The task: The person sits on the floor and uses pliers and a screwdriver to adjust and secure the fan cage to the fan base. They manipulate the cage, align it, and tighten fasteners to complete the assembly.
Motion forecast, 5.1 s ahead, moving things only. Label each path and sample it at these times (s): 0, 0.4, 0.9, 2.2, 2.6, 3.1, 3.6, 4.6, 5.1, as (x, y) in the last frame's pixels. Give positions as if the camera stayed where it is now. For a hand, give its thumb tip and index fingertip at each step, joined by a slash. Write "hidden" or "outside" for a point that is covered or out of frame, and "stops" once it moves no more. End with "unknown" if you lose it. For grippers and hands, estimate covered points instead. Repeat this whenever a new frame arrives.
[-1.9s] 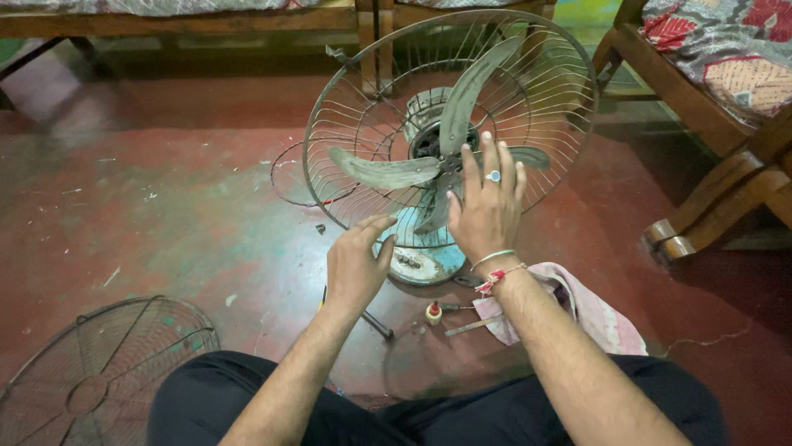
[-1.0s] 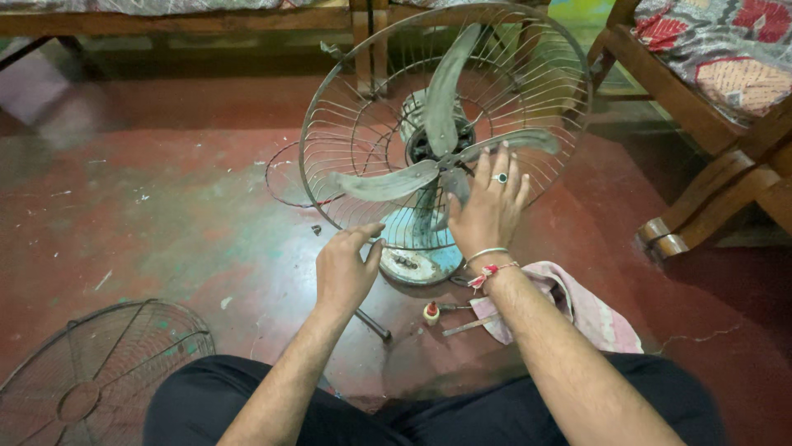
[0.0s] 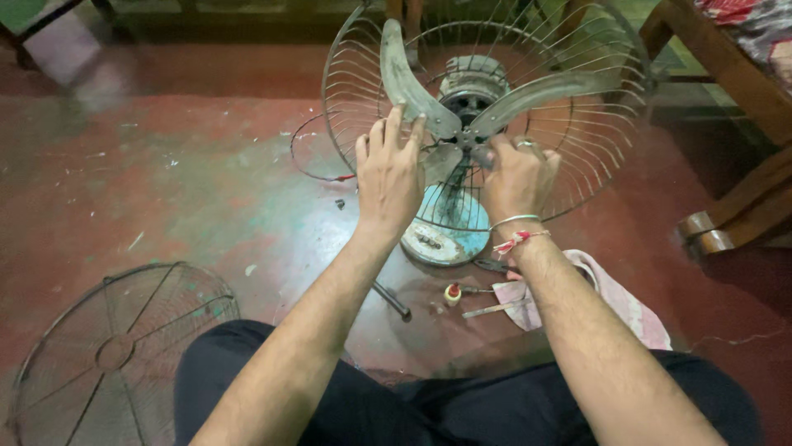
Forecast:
round wire front fan guard: (120, 356) (120, 356) (120, 356) (70, 377) (2, 315) outside hidden (619, 209) (669, 116)
grey three-blade fan propeller: (467, 139) (480, 132) (447, 153) hidden hidden (482, 142) stops
left hand: (414, 160)/(420, 117) (376, 185)/(380, 151) (272, 215)/(255, 186) (138, 348)/(100, 352) (110, 291)/(64, 293) (179, 185)/(149, 169) (313, 181)/(296, 183) (267, 139)/(281, 157) (311, 21)/(282, 27)
right hand: (492, 152)/(490, 145) (509, 157)/(505, 151) (363, 212)/(359, 199) (216, 337)/(198, 308) (207, 275)/(218, 238) (293, 126)/(312, 125) (482, 109)/(496, 110) (710, 129)/(683, 129) (620, 197)/(621, 185)

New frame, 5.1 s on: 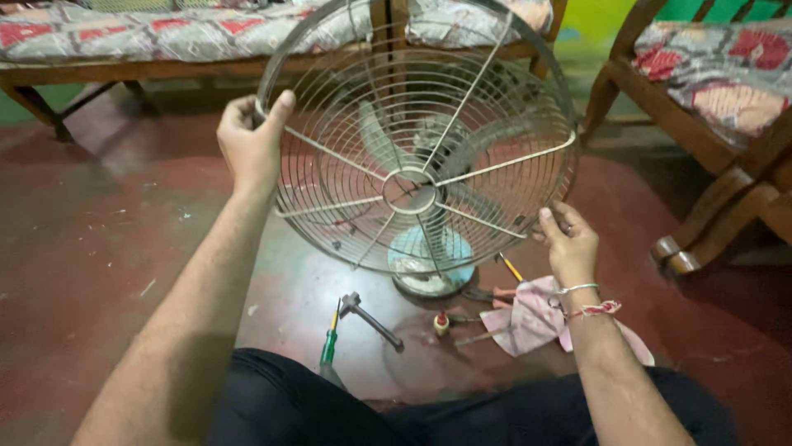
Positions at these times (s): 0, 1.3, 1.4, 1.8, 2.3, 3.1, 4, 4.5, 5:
round wire front fan guard: (418, 142) (443, 166) (452, 160) (420, 163) (397, 172) (395, 172) (396, 152) (399, 149) (405, 152)
left hand: (286, 97)/(268, 102) (392, 100)/(351, 71) (390, 103)/(348, 70) (391, 106)/(341, 70) (352, 100)/(298, 66) (308, 90)/(315, 82) (346, 138)/(300, 102) stops
right hand: (545, 213)/(548, 203) (509, 249)/(516, 247) (516, 246)/(530, 243) (483, 107)/(504, 78) (359, 68)/(367, 59) (353, 59)/(359, 48) (379, 42)/(386, 42) (380, 125)/(373, 50) (394, 106)/(366, 57)

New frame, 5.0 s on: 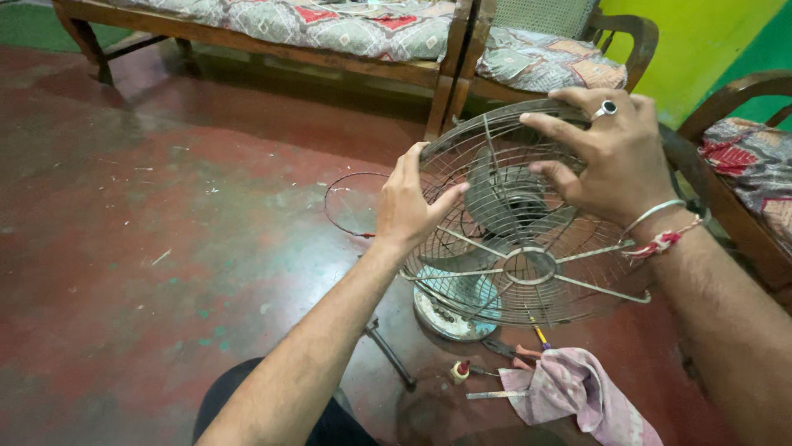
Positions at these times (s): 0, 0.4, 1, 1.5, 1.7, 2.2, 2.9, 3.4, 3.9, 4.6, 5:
left hand: (465, 187)/(420, 142) (464, 190)/(419, 143) (462, 192)/(416, 138) (465, 193)/(419, 149) (441, 144)/(432, 132) (462, 144)/(454, 132) (456, 139)/(452, 130) (456, 138)/(454, 131) (461, 141)/(455, 130) (453, 146)/(452, 132) (448, 145)/(449, 137)
right hand: (536, 173)/(527, 121) (528, 178)/(523, 131) (528, 182)/(524, 135) (529, 184)/(525, 137) (530, 180)/(525, 136) (528, 182)/(546, 115) (544, 186)/(572, 137) (562, 183)/(562, 132) (571, 171)/(578, 131) (581, 172)/(602, 133) (570, 170)/(602, 126)

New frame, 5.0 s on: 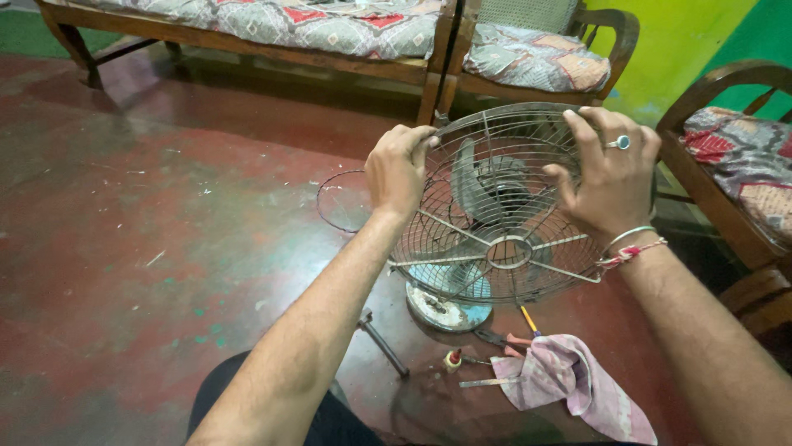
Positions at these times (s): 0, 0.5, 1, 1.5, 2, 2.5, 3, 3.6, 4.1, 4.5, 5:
round wire front fan guard: (514, 208) (516, 208) (516, 211) (517, 210) (521, 209) (524, 212) (520, 216) (528, 209) (543, 213) (525, 208) (544, 203)
left hand: (430, 138)/(431, 131) (431, 138)/(430, 132) (434, 142)/(433, 131) (446, 135)/(458, 105) (441, 138)/(470, 113) (486, 180)/(477, 113) (507, 118)/(507, 104) (510, 113)/(504, 104) (505, 114)/(501, 109) (584, 120)/(589, 104) (655, 172)/(651, 168)
right hand: (546, 159)/(574, 116) (487, 118)/(518, 110) (524, 101)/(532, 114) (524, 103)/(531, 113) (523, 103)/(532, 115) (524, 110)/(531, 119) (520, 108)/(531, 112) (670, 157)/(672, 150) (670, 183)/(680, 165) (653, 187)/(655, 180) (675, 191)/(665, 181)

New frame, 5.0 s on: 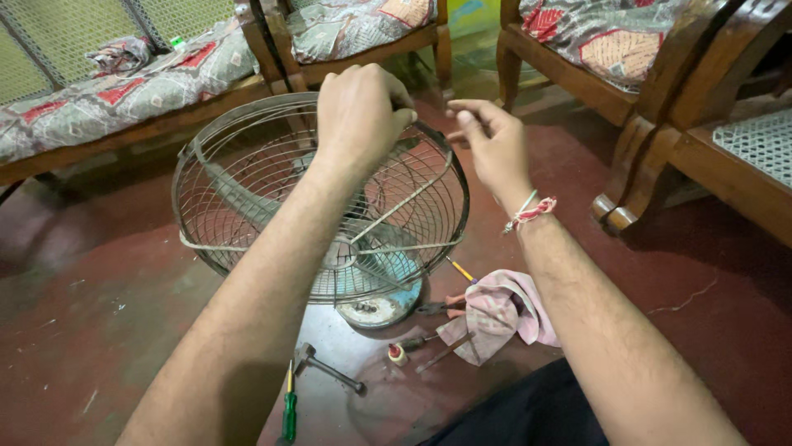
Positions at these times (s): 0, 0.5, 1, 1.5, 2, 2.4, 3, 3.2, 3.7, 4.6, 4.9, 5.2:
round wire front fan guard: (322, 204) (325, 204) (324, 204) (323, 203) (319, 201) (319, 201) (323, 202) (323, 203) (321, 197) (320, 200) (315, 190) (314, 198)
left hand: (411, 117)/(405, 115) (410, 123)/(405, 119) (412, 120)/(407, 117) (410, 116)/(405, 116) (409, 116)/(404, 115) (407, 115)/(403, 115) (409, 117)/(405, 119) (419, 136)/(404, 119) (418, 123)/(419, 124) (414, 122)/(416, 124) (421, 119)/(418, 112) (427, 176)/(425, 159)
right hand: (459, 116)/(447, 111) (456, 157)/(447, 149) (463, 124)/(461, 124) (453, 156)/(451, 134) (440, 171)/(447, 132) (446, 173)/(447, 127) (444, 163)/(452, 131) (445, 159)/(452, 133) (442, 159)/(456, 132) (447, 158)/(453, 145) (441, 160)/(454, 147) (465, 218)/(469, 216)

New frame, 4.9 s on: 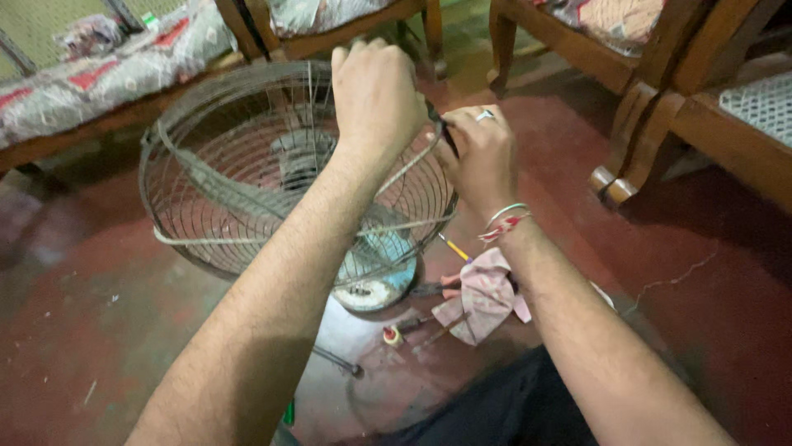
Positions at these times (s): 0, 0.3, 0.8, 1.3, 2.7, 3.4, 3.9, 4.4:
round wire front fan guard: (297, 176) (301, 183) (310, 199) (333, 213) (326, 219) (322, 220) (322, 222) (329, 216)
left hand: (409, 92)/(405, 84) (417, 156)/(413, 137) (403, 281)/(406, 288) (413, 281)/(402, 280) (405, 272)/(395, 274) (405, 268)/(407, 268) stops
right hand: (432, 137)/(446, 122) (462, 198)/(466, 196) (445, 255)/(438, 247) (439, 258)/(439, 250) (416, 255)/(423, 257) (446, 244)/(442, 242) (455, 238)/(445, 245) (446, 247)/(443, 244)

